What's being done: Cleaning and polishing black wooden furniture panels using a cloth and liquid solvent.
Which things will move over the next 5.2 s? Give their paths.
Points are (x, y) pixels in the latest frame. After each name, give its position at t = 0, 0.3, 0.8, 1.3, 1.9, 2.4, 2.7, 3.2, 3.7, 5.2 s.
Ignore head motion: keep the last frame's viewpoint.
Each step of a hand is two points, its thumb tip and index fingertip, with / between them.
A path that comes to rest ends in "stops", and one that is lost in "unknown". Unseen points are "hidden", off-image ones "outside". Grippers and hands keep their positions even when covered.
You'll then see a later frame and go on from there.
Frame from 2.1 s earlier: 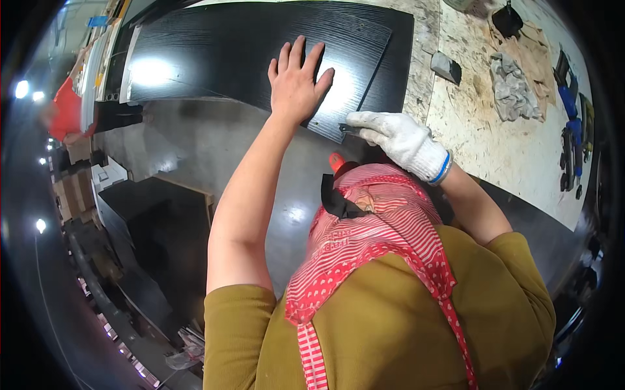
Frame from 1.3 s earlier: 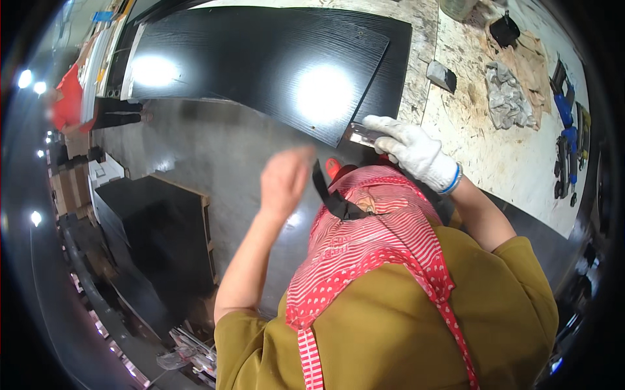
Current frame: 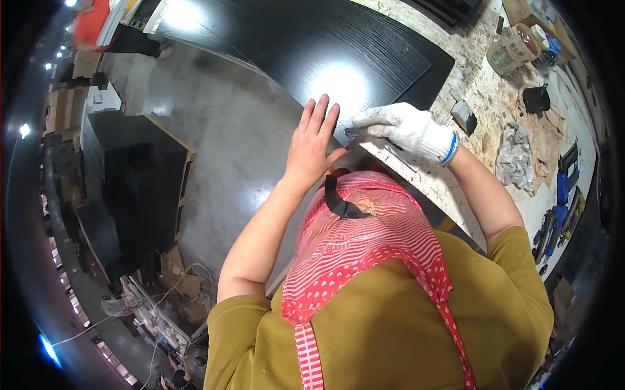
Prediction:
black wood-grain panel: (288, 44) (287, 43) (288, 41) (293, 34) (290, 32) (284, 52) (280, 55) (282, 51) (280, 52) (277, 54)
metal scraper blade: (357, 132) (355, 132) (380, 142) (500, 154) (412, 70) (393, 99) (386, 101) stops
left hand: (341, 153)/(335, 106) (324, 142)/(327, 100) (301, 123)/(304, 104) (308, 104)/(310, 119) (378, 93)/(362, 62) (377, 129)/(366, 86) stops
right hand: (371, 137)/(356, 125) (368, 140)/(357, 130) (407, 160)/(394, 141) (503, 167)/(505, 151) (427, 69)/(422, 67) (407, 94)/(392, 87) (399, 95)/(385, 92) (397, 97)/(384, 96) (391, 97)/(379, 92) (397, 100)/(385, 94)

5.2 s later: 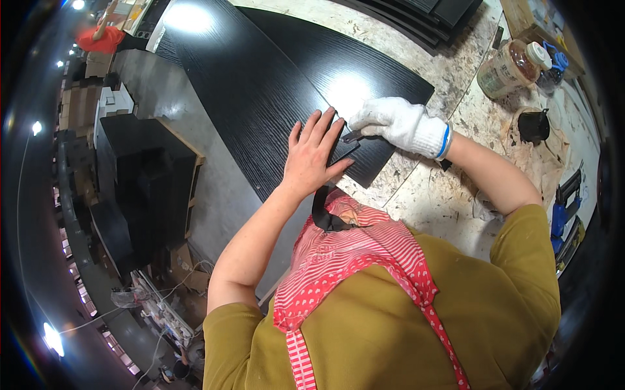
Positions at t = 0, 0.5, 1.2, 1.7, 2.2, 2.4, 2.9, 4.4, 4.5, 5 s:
black wood-grain panel: (249, 96) (251, 96) (250, 98) (251, 97) (248, 97) (246, 90) (240, 86) (251, 83) (241, 79) (230, 63)
metal scraper blade: (353, 136) (355, 139) (355, 135) (362, 131) (435, 140) (429, 163) (405, 150) (388, 150) (411, 164) hidden
left hand: (348, 163)/(340, 119) (348, 162)/(340, 119) (349, 161)/(341, 118) (350, 160)/(345, 121) (343, 163)/(359, 146) (330, 147)/(335, 124) (346, 120)/(350, 98) (345, 126)/(351, 101) (354, 139)/(360, 114) (238, 81)/(222, 73)
right hand: (366, 136)/(356, 128) (366, 138)/(356, 127) (366, 132)/(361, 124) (378, 126)/(368, 121) (448, 149)/(438, 137) (439, 178)/(433, 160) (407, 162)/(408, 159) (383, 167)/(395, 159) (401, 179)/(414, 167) (521, 174)/(535, 163)

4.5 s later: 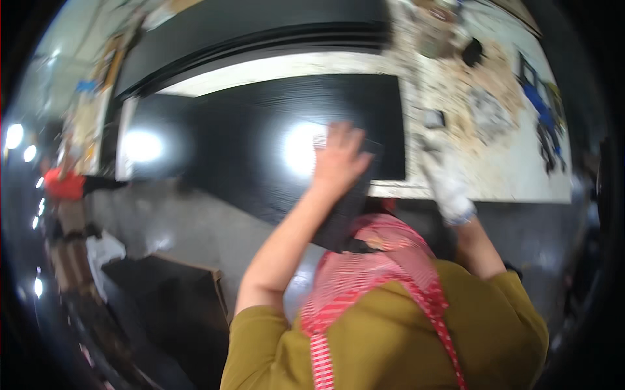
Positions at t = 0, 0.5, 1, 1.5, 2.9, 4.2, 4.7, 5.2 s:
black wood-grain panel: (244, 156) (225, 147) (235, 141) (268, 145) (231, 189) (174, 142) (169, 142) (164, 145)
metal scraper blade: (422, 142) hidden hidden hidden (352, 76) (156, 176) (140, 175) (145, 175)
left hand: (368, 156)/(360, 133) (241, 161)/(222, 160) (242, 176)/(247, 180) (240, 182)/(248, 176) (279, 181)/(288, 184) (147, 138)/(145, 125) (153, 137)/(153, 122) (154, 136)/(155, 122)
right hand: (423, 157)/(424, 144) (488, 94)/(490, 78) (402, 214)/(398, 205) (494, 132)/(492, 126) (366, 85)/(358, 78) (155, 182)/(162, 178) (142, 183)/(143, 171) (145, 186)/(147, 174)

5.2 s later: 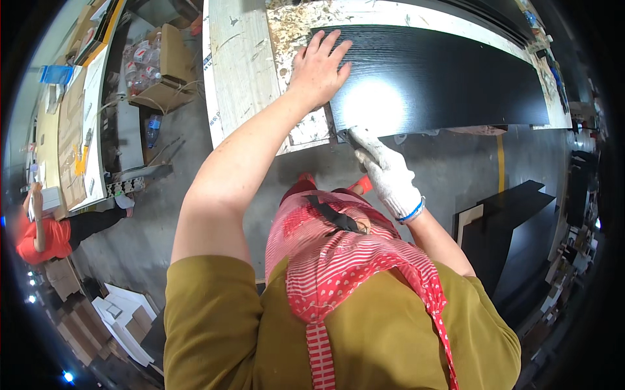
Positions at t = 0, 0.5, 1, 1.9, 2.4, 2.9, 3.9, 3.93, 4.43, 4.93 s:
black wood-grain panel: (435, 78) (434, 79) (433, 80) (432, 82) (431, 84) (430, 86) (425, 83) (425, 83) (423, 82) (477, 89)
metal scraper blade: (346, 136) (346, 138) (345, 137) (356, 151) (351, 138) (351, 136) (342, 150) (341, 151) (314, 170) (454, 177)
right hand: (359, 157)/(354, 135) (356, 158)/(353, 136) (355, 156)/(352, 134) (368, 151)/(359, 156) (356, 152)/(357, 149) (353, 152)/(354, 146) (340, 163)/(342, 152) (335, 167)/(337, 156) (322, 182)/(321, 173) (440, 183)/(436, 177)

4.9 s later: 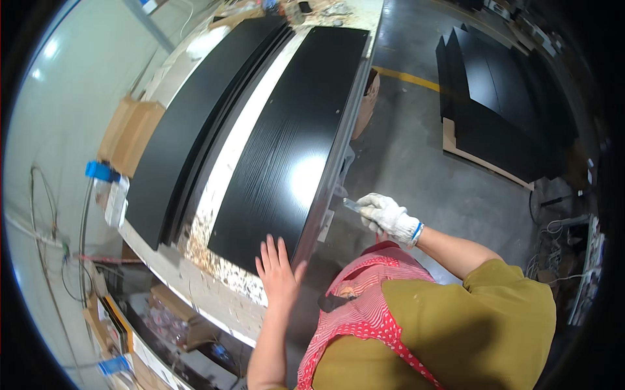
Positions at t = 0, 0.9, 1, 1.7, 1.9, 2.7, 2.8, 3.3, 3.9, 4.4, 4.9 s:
black wood-grain panel: (298, 132) (308, 100) (310, 98) (305, 122) (304, 129) (306, 94) (307, 89) (312, 74) (314, 59) (319, 69) (314, 84)
metal scraper blade: (353, 206) (384, 68) (385, 62) (345, 19) (335, 18) stops
left hand: (302, 263)/(279, 240) (303, 177)/(325, 173) (303, 177)/(325, 174) (317, 171)/(329, 165) (321, 169)/(330, 170) (316, 170)/(335, 173) (312, 170)/(327, 171) (306, 162)/(303, 164) (271, 167)/(274, 176) (292, 189)/(294, 189) (307, 195)/(309, 194)
right hand: (361, 211)/(358, 208) (391, 78)/(388, 80) (392, 72)/(390, 73) (351, 19)/(348, 15) (343, 27)/(341, 25) (339, 28)/(342, 28) (340, 27)/(343, 29) (348, 28)/(347, 32) (352, 22)/(338, 18) (353, 30)/(340, 25) (357, 31)/(344, 28)

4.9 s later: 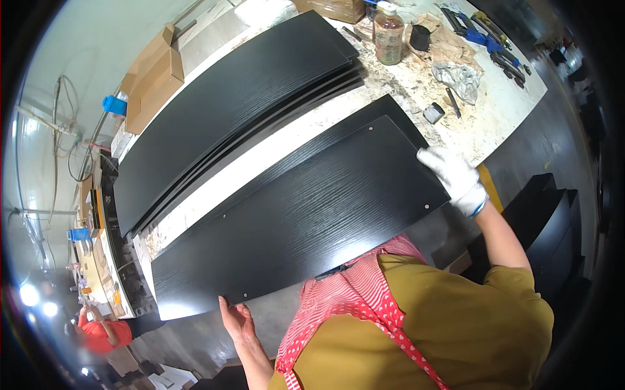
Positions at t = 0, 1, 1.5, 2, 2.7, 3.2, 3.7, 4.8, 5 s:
black wood-grain panel: (293, 219) (290, 212) (280, 214) (272, 221) (261, 233) (288, 216) (221, 255) (251, 237) (276, 224)
crumpled gray-white cloth: (457, 81) (360, 189) (335, 110) (342, 136) (282, 220) (225, 259) (213, 222) (352, 181) (419, 200)
left hand: (218, 297)/(224, 292) (225, 291)/(236, 287) (222, 291)/(233, 288) (224, 286)/(236, 283) (231, 289)/(243, 283) (246, 289)/(255, 284) (178, 312)/(180, 310) (203, 300)/(183, 290) (267, 289)/(249, 260)
right hand: (439, 167)/(426, 148) (357, 181)/(352, 170) (318, 147)/(316, 139) (314, 176)/(313, 168) (283, 237)/(277, 225) (234, 271)/(225, 261) (209, 247)/(198, 240) (333, 220)/(331, 204) (416, 211)/(419, 196)

